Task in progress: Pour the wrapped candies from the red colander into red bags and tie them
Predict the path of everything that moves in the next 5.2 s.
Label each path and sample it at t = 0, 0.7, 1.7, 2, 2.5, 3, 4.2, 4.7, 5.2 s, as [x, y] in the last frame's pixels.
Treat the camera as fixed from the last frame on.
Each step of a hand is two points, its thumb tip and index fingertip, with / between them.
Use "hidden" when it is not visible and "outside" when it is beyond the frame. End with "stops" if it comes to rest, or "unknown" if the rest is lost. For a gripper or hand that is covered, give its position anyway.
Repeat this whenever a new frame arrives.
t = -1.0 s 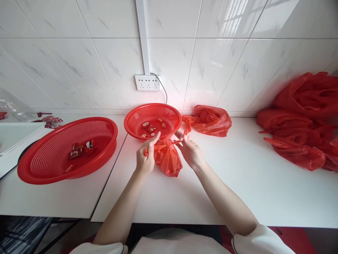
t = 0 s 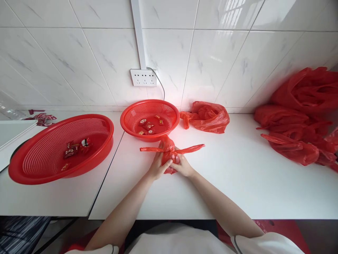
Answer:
red plastic bag: [168, 155] [169, 154] [244, 142] [269, 138] stops
red plastic bag: [186, 118] [186, 118] [186, 118] [186, 118] [187, 110] [176, 140] [152, 146] [163, 154] [155, 163]
left hand: [172, 160]/[168, 144] [170, 157]/[170, 145] [167, 157]/[169, 154] [166, 158]/[170, 156] [166, 158]/[170, 157] [160, 151]/[164, 143] [147, 167]/[153, 192] [155, 185]/[152, 213] [169, 179]/[175, 180]

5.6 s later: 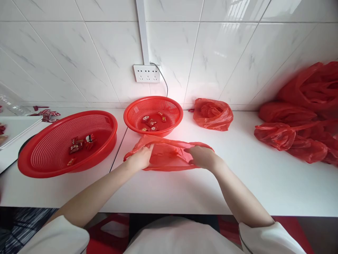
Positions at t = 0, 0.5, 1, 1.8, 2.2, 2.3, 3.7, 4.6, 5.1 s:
red plastic bag: [168, 154] [165, 161] [166, 158] stops
red plastic colander: [153, 116] [153, 116] [153, 116] [166, 107] [159, 106] [158, 105] [160, 105] [168, 106] [162, 104]
small round-patterned candy: hidden hidden hidden hidden hidden [167, 138] [170, 161] stops
red and gold wrapped candy: hidden hidden hidden hidden hidden [159, 133] [168, 136] [168, 158] [168, 158]
red candy with yellow label: hidden hidden hidden hidden hidden hidden hidden [171, 128] [172, 137]
left hand: [153, 163]/[155, 151] [156, 171]/[161, 151] [146, 135]/[148, 141] [161, 143]/[165, 137] [157, 141]/[161, 135] [157, 140]/[161, 134] [157, 141]/[161, 136] [159, 142]/[162, 138] [157, 140]/[159, 135]
right hand: [189, 162]/[184, 160] [181, 168]/[169, 149] [181, 144]/[178, 142] [170, 138]/[167, 134] [167, 146]/[162, 137] [169, 141]/[164, 137] [169, 135]/[166, 133] [168, 142]/[167, 134] [174, 136]/[169, 134]

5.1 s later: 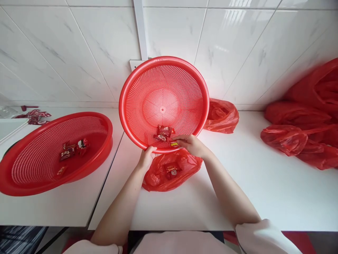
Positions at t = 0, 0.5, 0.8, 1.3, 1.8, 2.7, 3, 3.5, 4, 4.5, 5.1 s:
red plastic colander: [164, 106] [173, 108] [169, 108] [160, 104] [173, 109] [163, 105] [166, 107] stops
red candy with yellow label: [174, 143] [174, 162] [174, 162] [174, 162] hidden hidden hidden hidden hidden hidden hidden
dark red wrapped candy: [161, 138] [165, 140] [170, 146] [174, 148] [168, 160] stops
red and white patterned candy packet: [164, 131] [164, 131] [164, 131] [164, 131] [169, 133] [179, 146] [180, 146] [183, 148] [177, 130] [180, 128] [175, 144]
left hand: [157, 147]/[160, 141] [161, 150]/[166, 144] [160, 149]/[164, 143] [156, 146]/[161, 140] [162, 150]/[167, 144] [157, 147]/[163, 141] [159, 148]/[164, 143] stops
right hand: [177, 142]/[172, 140] [169, 146]/[165, 139] [169, 155]/[163, 146] [175, 143]/[170, 143] [172, 141]/[171, 134] [176, 141]/[173, 140] [178, 133]/[180, 143] [178, 134]/[180, 130] [180, 134]/[181, 130] [183, 132]/[183, 130] [178, 137]/[176, 143]

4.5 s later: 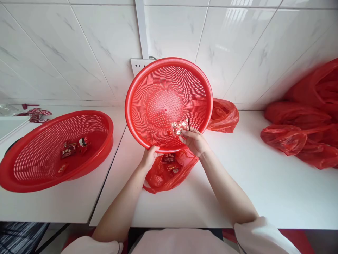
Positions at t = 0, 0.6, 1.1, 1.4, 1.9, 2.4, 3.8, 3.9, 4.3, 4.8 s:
red plastic colander: [168, 107] [168, 107] [178, 108] [168, 106] [163, 104] [164, 105] [167, 106] [167, 106] [168, 107] [165, 106]
red and white patterned candy packet: [181, 127] [176, 142] [167, 167] stops
small red wrapped candy: [171, 133] [171, 133] [177, 134] [172, 143] [173, 140] [175, 137] [180, 139] [180, 139] [182, 141] [177, 156]
right hand: [183, 131]/[183, 128] [178, 135]/[176, 141] [172, 143]/[173, 132] [173, 146]/[168, 142] [175, 142]/[173, 137] [174, 141]/[174, 137] [175, 143]/[174, 138] [176, 143]/[174, 138] [176, 143]/[174, 141] [185, 139]/[177, 137]

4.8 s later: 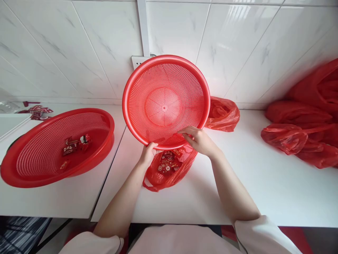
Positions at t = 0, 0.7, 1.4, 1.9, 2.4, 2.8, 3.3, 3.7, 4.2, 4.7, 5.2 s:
red plastic bag: [168, 169] [168, 169] [168, 169] [168, 169] [168, 169] [168, 169] [172, 169] hidden [185, 205] [189, 208] [189, 208]
red plastic colander: [166, 104] [179, 72] [236, 48] [142, 105] [33, 195] [43, 159] stops
red plastic colander: [59, 147] [59, 147] [115, 123] [130, 120] [145, 116] stops
left hand: [158, 143]/[163, 139] [127, 156]/[104, 145] [118, 148]/[104, 145] unknown
right hand: [186, 137]/[177, 134] [209, 125]/[212, 121] [247, 120]/[251, 113] [194, 138]/[197, 132] [96, 182]/[97, 169] [125, 165]/[116, 154] [191, 133]/[191, 126] [212, 117]/[211, 109] [191, 139]/[187, 134] [191, 145]/[180, 137] [180, 142]/[174, 135]

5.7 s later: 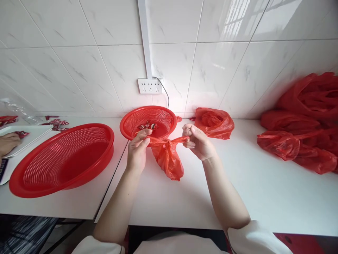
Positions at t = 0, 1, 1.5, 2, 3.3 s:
red plastic bag: [168, 158] [175, 157] [211, 155] [297, 164] [297, 164]
red plastic bag: hidden hidden hidden [216, 121] [174, 150]
left hand: [149, 139]/[150, 140] [144, 143]/[144, 145] [146, 150]/[147, 153] [150, 151]/[149, 155] [170, 155]/[168, 144]
right hand: [191, 127]/[184, 130] [185, 139]/[188, 138] [223, 151]/[216, 148] [228, 123]/[223, 122] [186, 146]/[185, 146]

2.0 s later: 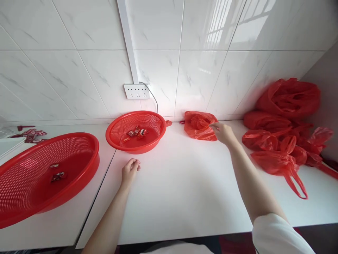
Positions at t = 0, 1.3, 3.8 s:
red plastic bag: [203, 125] [164, 158] [160, 172]
left hand: [139, 161]/[139, 164] [159, 165]/[157, 153] [148, 181]/[149, 176]
right hand: [214, 127]/[210, 126] [175, 154]/[174, 153] [174, 173]/[172, 169]

